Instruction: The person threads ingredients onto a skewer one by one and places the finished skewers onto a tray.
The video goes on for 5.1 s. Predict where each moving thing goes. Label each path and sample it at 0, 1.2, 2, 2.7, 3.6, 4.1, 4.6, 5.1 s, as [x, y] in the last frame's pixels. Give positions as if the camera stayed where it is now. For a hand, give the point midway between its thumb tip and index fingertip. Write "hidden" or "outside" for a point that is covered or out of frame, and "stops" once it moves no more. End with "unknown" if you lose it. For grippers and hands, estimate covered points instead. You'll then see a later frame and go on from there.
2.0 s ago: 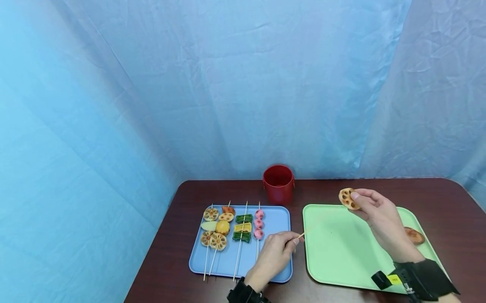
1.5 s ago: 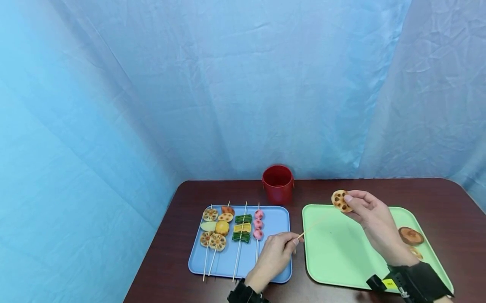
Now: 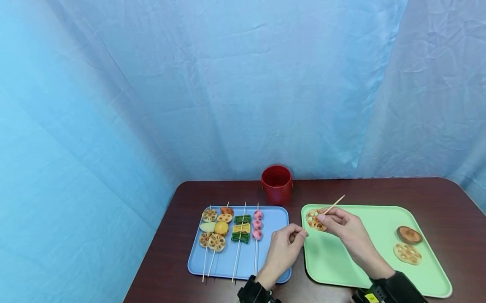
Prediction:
wooden skewer: [319, 217] [306, 220] [304, 221] [303, 221] [306, 226] [312, 231] stops
lotus root slice: [317, 220] [302, 223] [300, 224] [300, 224] [303, 229] [308, 233] stops
brown mushroom cap: [409, 235] [409, 235] [408, 235] [404, 226] [369, 214] [350, 209] [343, 209] [341, 210]
left hand: [307, 233] [298, 232] [296, 233] [295, 233] [298, 238] [303, 242] stops
right hand: [320, 214] [384, 210] [405, 231] [401, 222] [367, 207] [351, 203] [344, 200] [341, 201]

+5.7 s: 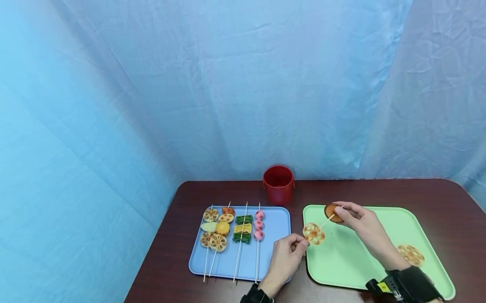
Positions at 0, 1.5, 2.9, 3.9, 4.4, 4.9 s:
wooden skewer: [318, 230] [305, 224] [302, 223] [302, 223] [304, 224] [309, 228]
lotus root slice: [314, 234] [302, 227] [299, 226] [300, 227] [301, 228] [305, 231]
brown mushroom cap: [335, 213] [314, 214] [310, 213] [311, 213] [313, 214] [317, 218]
lotus root slice: [411, 255] [411, 255] [410, 254] [394, 227] [377, 213] [362, 206]
left hand: [309, 243] [299, 237] [295, 236] [296, 236] [298, 238] [301, 240]
right hand: [335, 205] [385, 214] [400, 249] [387, 216] [373, 203] [361, 195]

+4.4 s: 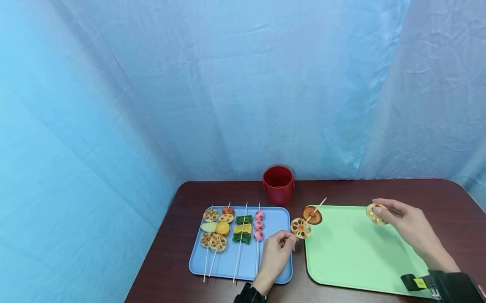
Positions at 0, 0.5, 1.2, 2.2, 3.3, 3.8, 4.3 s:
wooden skewer: [304, 225] [309, 228] [312, 229] [314, 228] [314, 222] [310, 224] [300, 219]
brown mushroom cap: [313, 215] [317, 219] [321, 221] [322, 219] [317, 219] [314, 221] [303, 216]
lotus root slice: [377, 214] [362, 206] [343, 200] [333, 208] [330, 207] [324, 207] [309, 200]
right hand: [373, 204] [361, 195] [343, 191] [333, 198] [330, 203] [325, 201] [328, 199]

